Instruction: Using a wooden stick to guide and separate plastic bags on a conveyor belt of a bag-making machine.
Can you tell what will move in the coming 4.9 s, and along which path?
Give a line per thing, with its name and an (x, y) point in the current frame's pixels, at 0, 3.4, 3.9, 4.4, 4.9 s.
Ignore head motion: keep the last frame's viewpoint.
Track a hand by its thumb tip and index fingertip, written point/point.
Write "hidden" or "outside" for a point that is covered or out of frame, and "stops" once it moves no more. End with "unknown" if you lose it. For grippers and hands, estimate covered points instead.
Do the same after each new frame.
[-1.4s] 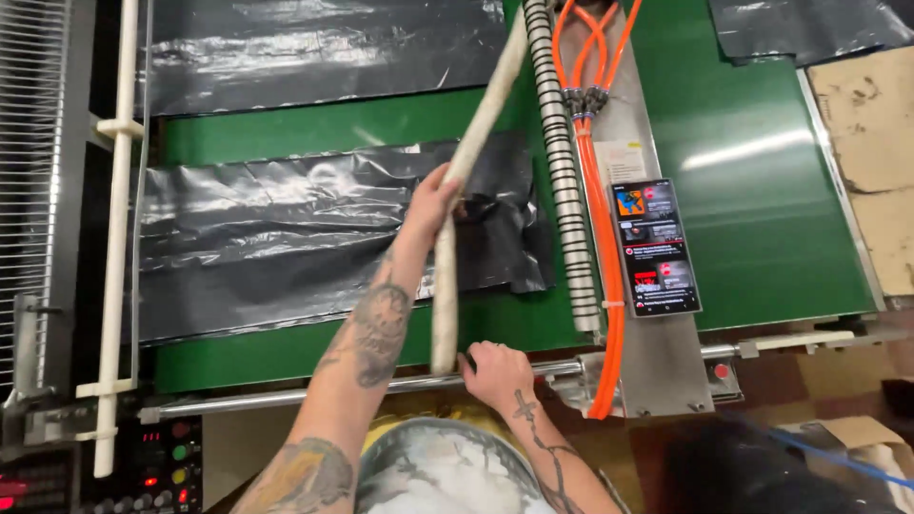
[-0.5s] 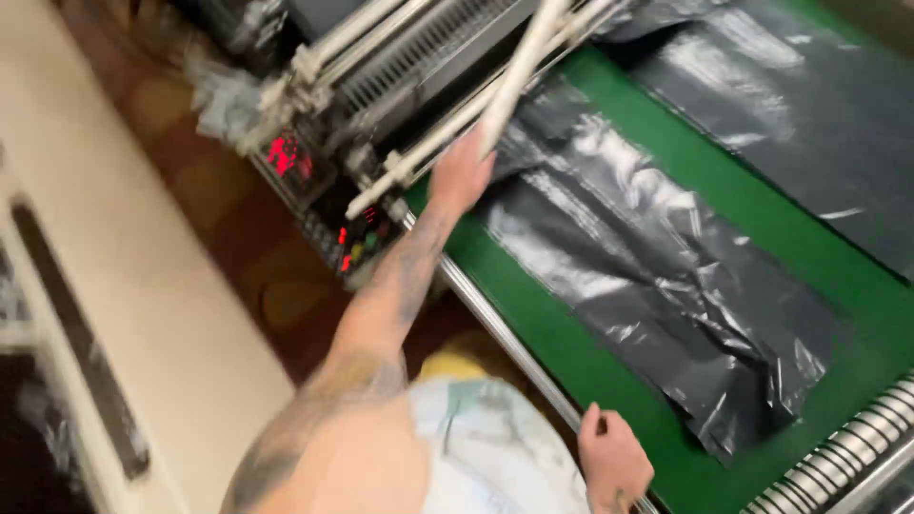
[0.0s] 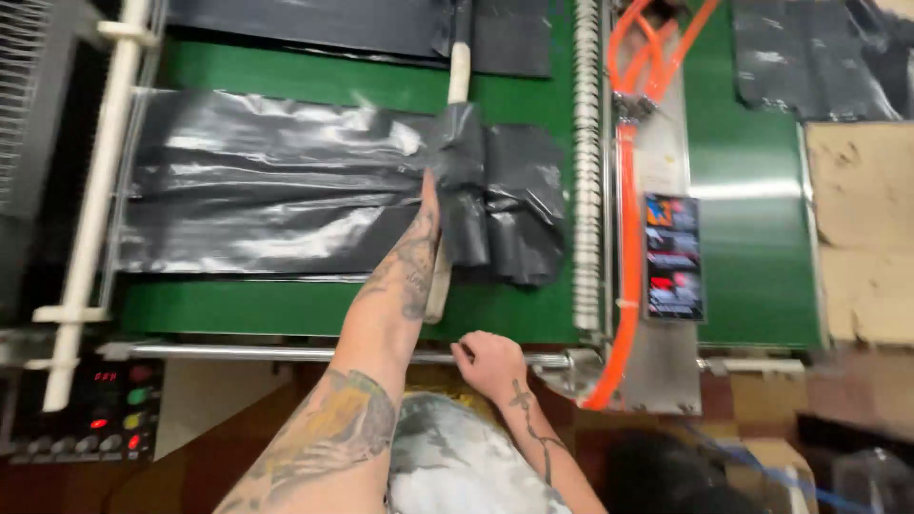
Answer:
long pale wooden stick: (451, 164) (495, 126) (236, 161) (165, 99) (466, 105)
left hand: (501, 149)/(502, 130) (504, 124)/(491, 109) (241, 276)/(214, 245) (201, 155)/(154, 121) (466, 110)/(468, 99)

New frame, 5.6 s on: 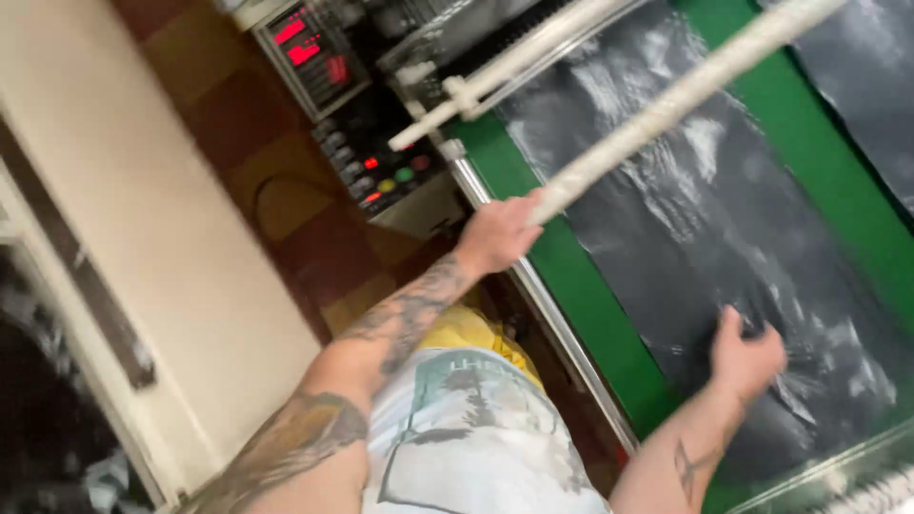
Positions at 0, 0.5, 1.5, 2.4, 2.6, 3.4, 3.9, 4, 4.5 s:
long pale wooden stick: (643, 128) (638, 163) (568, 235) (600, 112) (687, 39) (815, 327) (731, 244) (681, 246) (572, 171)
left hand: (538, 231)/(540, 195) (536, 239)/(545, 205) (538, 257)/(553, 227) (547, 178)/(551, 133) (630, 115)/(634, 65) (796, 343)/(824, 315) (693, 258)/(714, 239) (642, 274)/(667, 233) (549, 242)/(539, 195)
right hand: (742, 314)/(780, 331) (523, 309)/(524, 307) (316, 434)/(307, 435) (606, 395)/(636, 394) (609, 389)/(637, 389) (611, 400)/(617, 407) (613, 404)/(613, 406) (616, 402)/(614, 403) (636, 380)/(662, 374)

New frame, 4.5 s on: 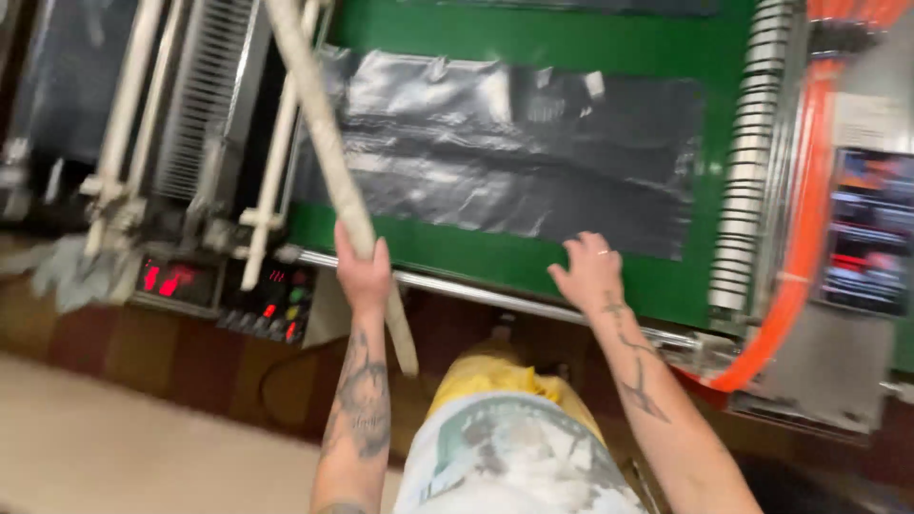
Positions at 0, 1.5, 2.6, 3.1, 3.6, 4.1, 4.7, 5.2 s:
long pale wooden stick: (340, 186) (389, 124) (638, 111) (366, 158) (421, 124) (579, 147) (369, 166) (435, 58)
left hand: (382, 240)/(339, 220) (384, 208)/(366, 175) (634, 136)/(633, 103) (380, 210)/(351, 172) (429, 114)/(415, 101) (599, 109)/(595, 112) (380, 224)/(356, 183) (444, 85)/(423, 40)
right hand: (553, 264)/(567, 242) (568, 259)/(587, 240) (571, 259)/(581, 256) (570, 253)/(585, 231) (572, 256)/(582, 244) (575, 249)/(581, 253) (579, 259)/(589, 252) (575, 257)/(583, 255)

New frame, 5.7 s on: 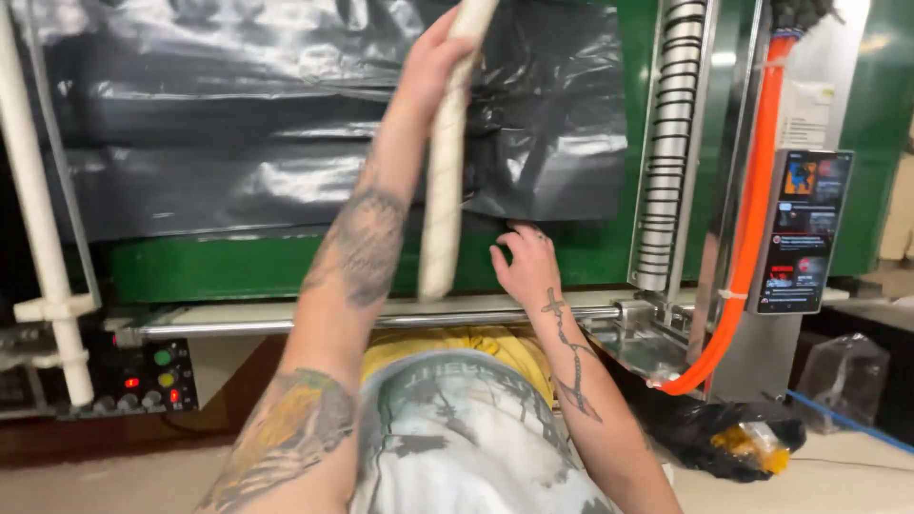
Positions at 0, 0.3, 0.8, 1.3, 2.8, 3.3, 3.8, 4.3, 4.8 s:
long pale wooden stick: (457, 79) (304, 162) (149, 189) (454, 23) hidden hidden (158, 109) outside (489, 18)
left hand: (472, 48)/(474, 3) (318, 244)/(283, 190) (212, 245)/(142, 217) (451, 85)/(430, 30) unknown
right hand: (494, 248)/(499, 242) (487, 239)/(492, 235) (483, 244)/(494, 216) (482, 242)/(490, 233) unknown

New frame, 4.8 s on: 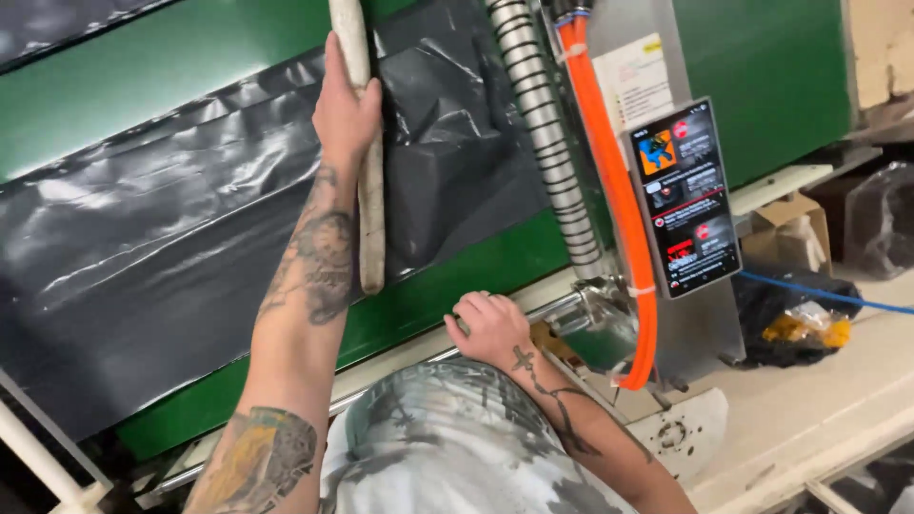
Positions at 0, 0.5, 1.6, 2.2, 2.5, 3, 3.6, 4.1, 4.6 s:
long pale wooden stick: (358, 79) (142, 301) (378, 109) (123, 339) (41, 290) (408, 75) (206, 287) (17, 370) (129, 342)
left hand: (369, 85)/(333, 40) (187, 343)/(144, 305) (387, 104)/(355, 65) (224, 410)/(161, 408) (110, 299)/(17, 290) (435, 98)/(383, 55) (269, 366)/(209, 338) (103, 383)/(5, 390) (210, 399)/(143, 389)
right hand: (445, 317)/(455, 315) (434, 307)/(438, 289) (448, 321)/(462, 324) (453, 325)/(468, 325) (449, 326)/(462, 328) (445, 322)/(460, 328) (453, 310)/(453, 273) (457, 313)/(468, 290) (471, 315)/(488, 323)

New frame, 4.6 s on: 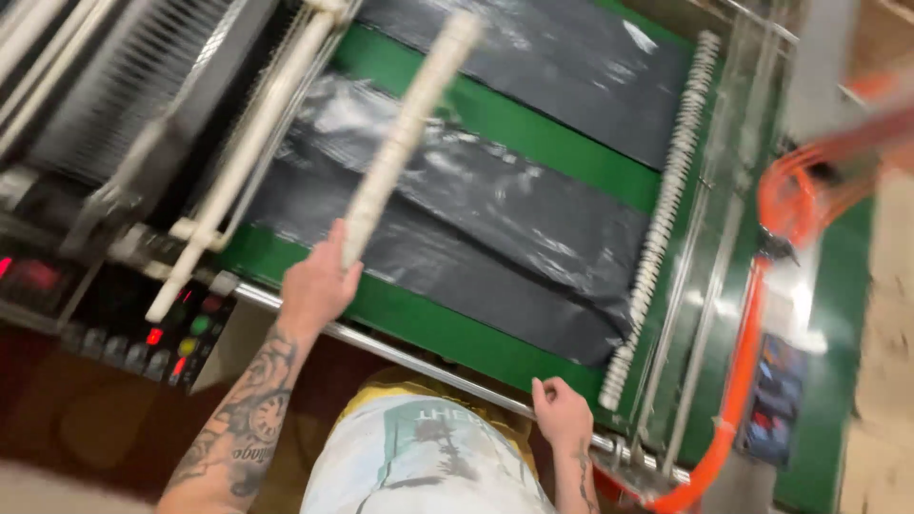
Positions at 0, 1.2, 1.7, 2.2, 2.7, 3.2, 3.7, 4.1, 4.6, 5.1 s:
long pale wooden stick: (374, 193) (359, 189) (397, 108) (567, 193) (485, 179) (359, 211) (303, 152) (506, 163) (494, 220) (314, 186)
left hand: (358, 265)/(338, 221) (349, 287)/(325, 250) (407, 135)/(389, 97) (565, 215)/(566, 177) (491, 189)/(498, 175) (336, 296)/(319, 250) (315, 222)/(292, 180) (511, 180)/(497, 149) (495, 240)/(498, 206) (315, 264)/(285, 228)
right hand: (537, 382)/(538, 402) (545, 382)/(547, 393) (528, 381)/(524, 399) (528, 374)/(527, 391) (521, 375)/(520, 390) (492, 343)/(509, 328) (490, 358)/(503, 343) (505, 369)/(512, 369) (514, 374)/(518, 383) (505, 377)/(521, 364)

